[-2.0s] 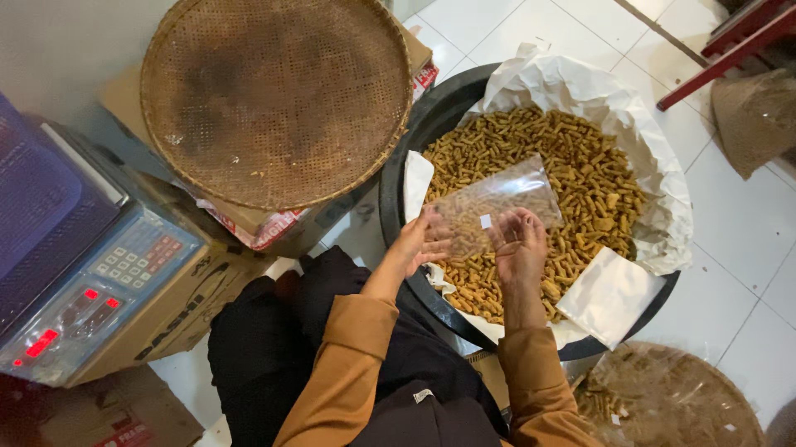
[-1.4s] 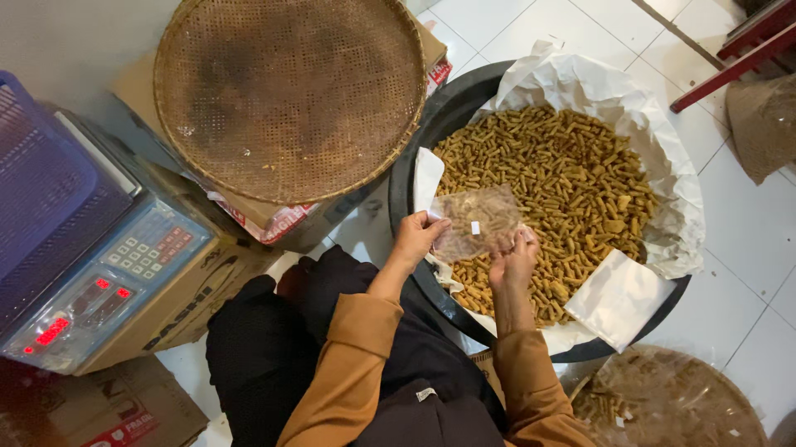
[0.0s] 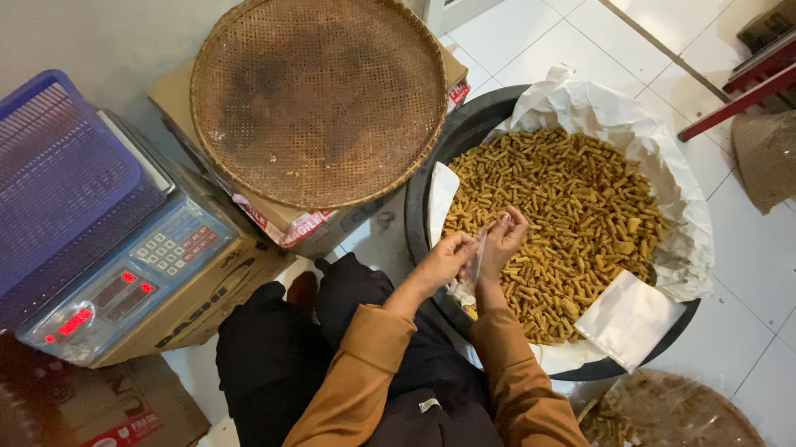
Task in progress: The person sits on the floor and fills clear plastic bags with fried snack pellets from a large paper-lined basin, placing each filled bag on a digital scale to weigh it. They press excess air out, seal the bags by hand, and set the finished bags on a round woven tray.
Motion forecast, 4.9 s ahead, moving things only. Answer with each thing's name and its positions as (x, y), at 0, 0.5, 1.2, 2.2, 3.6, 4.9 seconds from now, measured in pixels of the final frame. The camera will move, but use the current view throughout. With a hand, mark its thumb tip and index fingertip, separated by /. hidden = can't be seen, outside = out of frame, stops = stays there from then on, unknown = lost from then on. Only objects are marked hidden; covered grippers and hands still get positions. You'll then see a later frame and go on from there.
clear plastic bag with white label: (473, 258) (491, 262) (482, 240) (476, 241) stops
left hand: (478, 244)/(478, 252) (467, 246)/(459, 238) (469, 243)/(471, 236) (462, 244)/(467, 230) (461, 235)/(468, 218) (463, 228)/(463, 219)
right hand: (505, 211)/(506, 206) (482, 207)/(488, 201) (467, 241)/(467, 232) (478, 272)/(474, 259) (487, 239)/(493, 239) (552, 203)/(540, 210)

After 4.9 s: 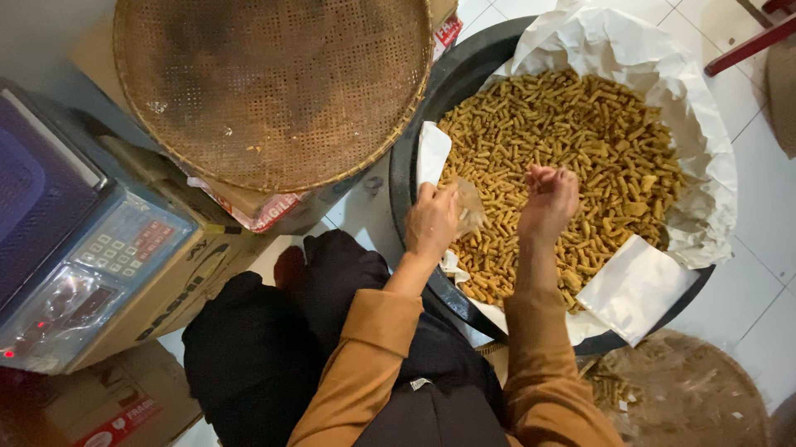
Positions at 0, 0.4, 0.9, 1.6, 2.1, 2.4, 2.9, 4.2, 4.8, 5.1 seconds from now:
clear plastic bag with white label: (464, 209) (462, 203) (467, 211) (474, 206) (459, 205) (461, 203) (463, 203) (311, 128) (280, 155) (277, 149)
left hand: (454, 198)/(455, 187) (451, 190)/(449, 182) (451, 200)/(461, 187) (457, 207)/(468, 184) (440, 198)/(454, 177) (439, 198)/(453, 173) (442, 200)/(458, 174) (304, 153)/(278, 125) (249, 185)/(235, 176) (272, 183)/(241, 177)
right hand: (557, 167)/(543, 175) (452, 200)/(474, 180) (494, 201)/(497, 201) (511, 190)/(505, 169) (496, 173)/(505, 168) (439, 218)/(457, 194) (521, 193)/(508, 201) (623, 286)/(672, 288) (657, 284)/(677, 298) (616, 281)/(646, 278)

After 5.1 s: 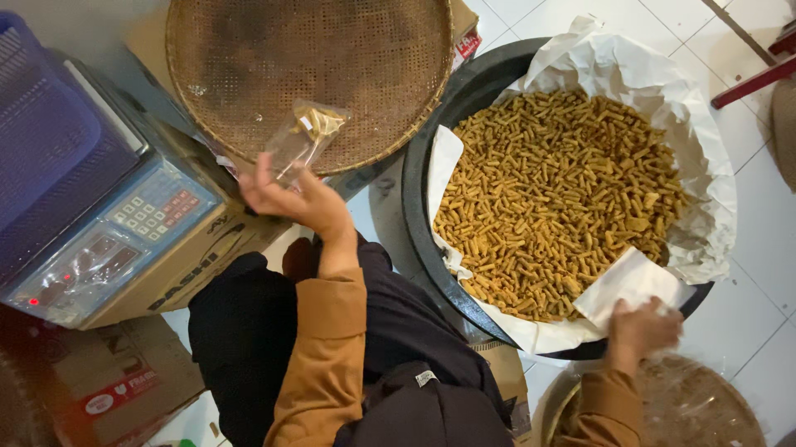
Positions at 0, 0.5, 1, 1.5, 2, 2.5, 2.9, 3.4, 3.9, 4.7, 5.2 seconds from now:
clear plastic bag with white label: hidden hidden hidden hidden (556, 232) (467, 218) (483, 227) (481, 222) (499, 234) (493, 222) (487, 222)
clear plastic bag with white label: hidden hidden hidden hidden hidden hidden (491, 226) (547, 254) (553, 251) (518, 197) (518, 197)
left hand: (297, 166)/(270, 158) (453, 200)/(457, 187) (454, 200)/(457, 191) (458, 204)/(462, 195) (473, 207)/(471, 209) (453, 184)/(451, 181) (490, 206)/(469, 208) (473, 189)/(481, 188) (493, 229)/(494, 213) (496, 225)/(475, 221) (497, 216)/(478, 213)
right hand: (617, 297)/(647, 295) (583, 308)/(599, 287) (593, 295)/(595, 295) (585, 302)/(592, 298) (573, 255)/(576, 251) (467, 277)/(468, 265) (513, 237)/(522, 221) (575, 249)/(575, 250) (571, 229)/(592, 221) (534, 194)/(542, 181) (505, 205)/(499, 204)

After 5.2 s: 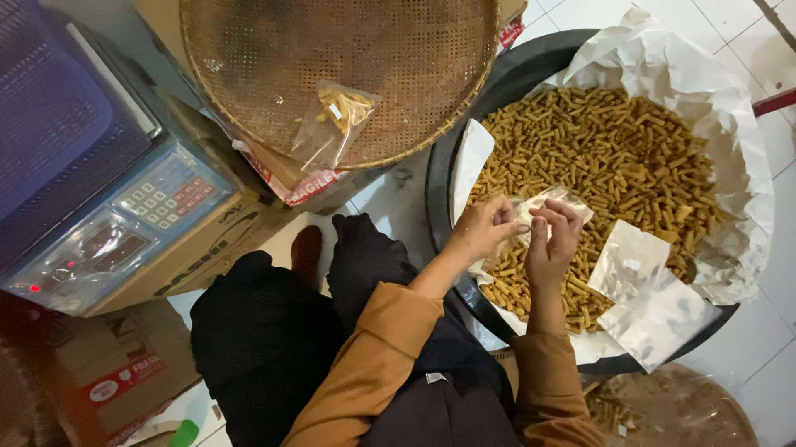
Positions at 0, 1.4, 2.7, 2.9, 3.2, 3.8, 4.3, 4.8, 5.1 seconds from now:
clear plastic bag with white label: (516, 232) (507, 213) (507, 199) (511, 208) (520, 206) (518, 203) (509, 206) (504, 210) (511, 206)
clear plastic bag with white label: (556, 214) (556, 214) (556, 214) (556, 214) (556, 214) (556, 214) (553, 216) (617, 223) (660, 261)
left hand: (527, 226)/(506, 220) (498, 217)/(507, 210) (490, 201)/(504, 185) (496, 206)/(510, 192) (503, 206)/(516, 191) (505, 199)/(512, 183) (494, 202)/(503, 192) (488, 202)/(500, 186) (495, 195)/(505, 180)
right hand: (538, 217)/(531, 215) (507, 248)/(509, 227) (528, 203)/(526, 202) (591, 213)/(574, 207) (608, 203)/(589, 194) (597, 202)/(574, 194) (521, 236)/(555, 221) (623, 242)/(636, 235) (661, 273)/(678, 268)

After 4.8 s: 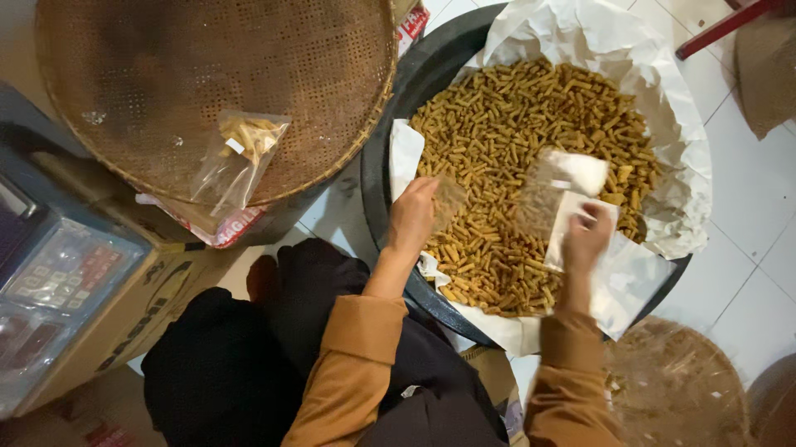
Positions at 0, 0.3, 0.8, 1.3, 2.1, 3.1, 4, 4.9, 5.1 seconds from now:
clear plastic bag with white label: (445, 202) (450, 197) (441, 182) (443, 174) (448, 191) (439, 178) (452, 187) (452, 186) (416, 161)
clear plastic bag with white label: (560, 192) (606, 222) (603, 208) stops
left hand: (428, 197)/(436, 178) (432, 190)/(439, 172) (418, 181)/(425, 159) (421, 178)/(429, 157) (431, 189)/(437, 168) (434, 179)/(439, 157) (435, 182)/(439, 159) (432, 184)/(438, 156) (391, 159)/(392, 132)
right hand: (571, 209)/(581, 200) (612, 233)/(626, 225) (426, 183)/(440, 148) (416, 222)/(419, 202) (531, 168)/(513, 163) (461, 164)/(467, 160) (541, 186)/(519, 183) (526, 189)/(525, 194) (503, 227)/(504, 223)

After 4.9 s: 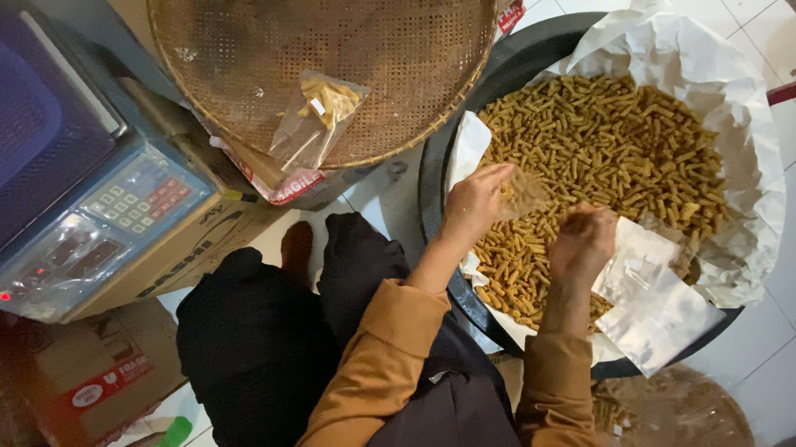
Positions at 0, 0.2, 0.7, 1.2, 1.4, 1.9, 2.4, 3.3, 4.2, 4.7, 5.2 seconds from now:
clear plastic bag with white label: (521, 194) (501, 162) (368, 125) stops
clear plastic bag with white label: (663, 246) (663, 246) (663, 246) (663, 246) (663, 246) (667, 242) (680, 250) (515, 229) (540, 231) (536, 253) (532, 240)
left hand: (497, 188)/(510, 161) (471, 155)/(479, 128) (380, 159)/(364, 131) (432, 195)/(418, 173) (457, 191)/(450, 171) (468, 198)/(467, 186) (484, 202)/(485, 195) (505, 198)/(508, 191) (533, 233)/(507, 226) (544, 258)/(523, 240) (517, 250)/(509, 234)
right hand: (593, 211)/(590, 216) (552, 245)/(554, 241) (549, 240)/(550, 238) (620, 264)/(652, 274) (608, 260)/(649, 272) (596, 250)/(649, 249) (657, 259)/(670, 256) (540, 264)/(535, 261) (568, 241)/(572, 227) (531, 274)/(536, 256) (530, 258)/(536, 247)

